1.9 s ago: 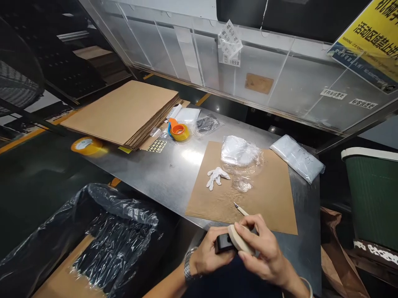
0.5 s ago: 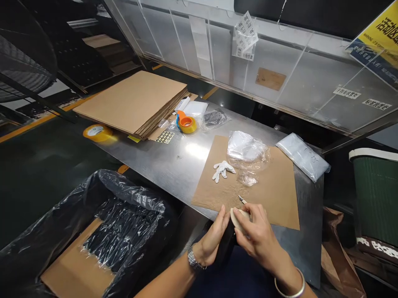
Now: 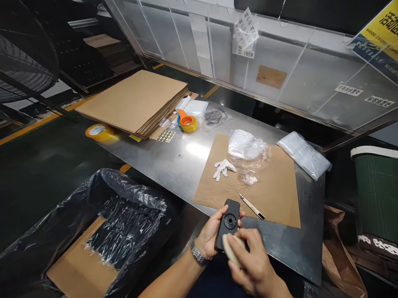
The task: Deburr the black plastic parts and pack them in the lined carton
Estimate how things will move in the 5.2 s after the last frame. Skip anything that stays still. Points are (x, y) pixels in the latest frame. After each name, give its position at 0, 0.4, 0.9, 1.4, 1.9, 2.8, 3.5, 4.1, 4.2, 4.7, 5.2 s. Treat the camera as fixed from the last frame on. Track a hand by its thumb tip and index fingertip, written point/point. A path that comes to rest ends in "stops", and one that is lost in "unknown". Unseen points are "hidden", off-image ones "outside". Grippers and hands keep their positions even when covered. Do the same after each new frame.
black plastic housing: (228, 224) (227, 222) (226, 220) (235, 220) (228, 246) (227, 249) (223, 224) (213, 211) (213, 211) (209, 212) (209, 213)
beige sanding block: (232, 250) (232, 245) (270, 199) (267, 201) stops
white utility knife: (252, 207) (252, 207) (252, 207) (252, 207) (252, 207) (252, 207) (247, 201) (254, 218) (245, 232) (236, 243) (235, 243)
left hand: (230, 206)/(244, 214) (230, 204)/(238, 210) (231, 225)/(238, 211) (235, 227)/(236, 203) (225, 219)/(235, 274) (226, 222)/(236, 274) (217, 206)/(237, 220) (203, 198)/(223, 203) (202, 199)/(222, 206) (197, 203)/(219, 208) (196, 204)/(219, 209)
right hand: (238, 258)/(229, 236) (240, 255)/(233, 247) (263, 200)/(263, 194) (241, 226)/(238, 200) (252, 237)/(243, 209) (247, 226)/(243, 219) (249, 202)/(248, 202) (255, 224)/(249, 212) (251, 240)/(243, 224) (244, 256)/(240, 236) (243, 255)/(239, 236)

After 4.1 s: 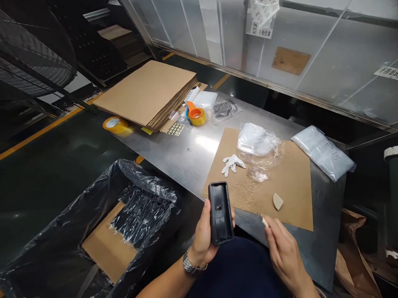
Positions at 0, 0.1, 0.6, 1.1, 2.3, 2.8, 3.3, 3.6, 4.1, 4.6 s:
black plastic housing: (221, 213) (221, 213) (217, 215) (217, 216) (218, 220) (219, 222) (220, 223) (219, 222) (215, 219) (213, 217)
white utility knife: (266, 223) (256, 241) (245, 252) (244, 252) (251, 251) (243, 255) (242, 255) (243, 256) (251, 243) (232, 264)
left hand: (211, 199)/(232, 205) (210, 199)/(231, 208) (204, 204)/(228, 211) (203, 205)/(227, 211) (210, 205)/(229, 217) (211, 206)/(229, 224) (213, 207)/(229, 224) (210, 209)/(227, 222) (202, 206)/(226, 214) (198, 209)/(224, 211)
right hand: (265, 229)/(260, 215) (261, 248)/(253, 230) (253, 265)/(250, 242) (252, 263)/(248, 242) (260, 258)/(259, 262) (253, 257)/(259, 272) (253, 260)/(258, 273) (250, 259)/(256, 272) (252, 249)/(248, 263) (238, 271)/(236, 288)

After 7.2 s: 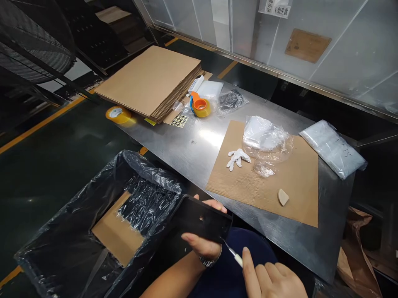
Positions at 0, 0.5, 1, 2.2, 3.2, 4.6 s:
black plastic housing: (204, 220) (207, 214) (220, 208) (233, 213) (242, 219) (242, 243)
white utility knife: (238, 258) (241, 256) (250, 229) (279, 206) (275, 198) (275, 198)
left hand: (181, 239)/(199, 197) (188, 223)/(208, 200) (209, 198)/(231, 203) (228, 197)/(242, 210) (241, 203)/(242, 219) (240, 214)/(252, 245)
right hand: (258, 264)/(245, 251) (258, 261)/(245, 248) (246, 238)/(245, 242) (263, 204)/(258, 208) (249, 236)/(248, 241) (255, 212)/(248, 211)

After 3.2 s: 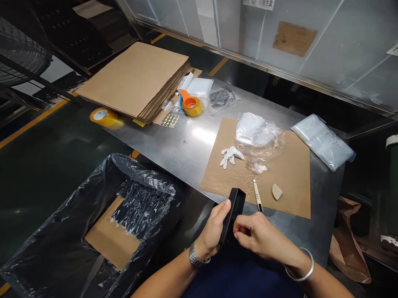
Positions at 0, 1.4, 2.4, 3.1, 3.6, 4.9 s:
black plastic housing: (232, 217) (233, 240) (235, 234) (233, 235) (230, 235) (236, 225)
left hand: (231, 201)/(233, 216) (231, 212)/(243, 242) (232, 213)/(243, 227) (228, 219)/(241, 220) (221, 215)/(239, 221) (231, 203)/(249, 227)
right hand: (240, 233)/(239, 238) (245, 209)/(238, 208) (244, 213)/(245, 218) (243, 212)/(243, 211) (237, 224)/(238, 209) (253, 192)/(239, 191)

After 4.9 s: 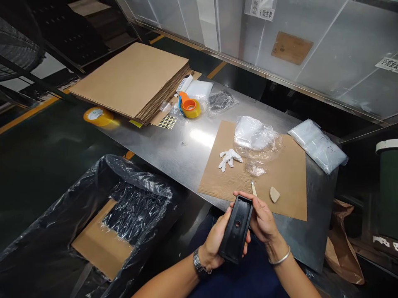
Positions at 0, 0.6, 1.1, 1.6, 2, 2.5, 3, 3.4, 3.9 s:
black plastic housing: (237, 228) (245, 191) (238, 186) (238, 186) (238, 186) (238, 186) (238, 186) (238, 188) (237, 201)
small clear plastic bag: hidden hidden (260, 139) (259, 143) (255, 145) (245, 164) (241, 166) (234, 167) (233, 178)
left hand: (231, 206)/(249, 230) (249, 187)/(248, 186) (231, 184)/(229, 178) (238, 167)/(237, 165) (254, 147)/(254, 148) (245, 157)/(246, 161) (239, 165)/(239, 172) (227, 171)/(232, 169) (225, 179)/(227, 180)
right hand: (253, 196)/(240, 194) (269, 184)/(264, 183) (256, 143)/(258, 141) (258, 141)/(260, 139) (254, 149)/(250, 150) (253, 158)/(251, 166) (243, 169)/(246, 172) (238, 175)/(239, 175) (241, 199)/(238, 204)

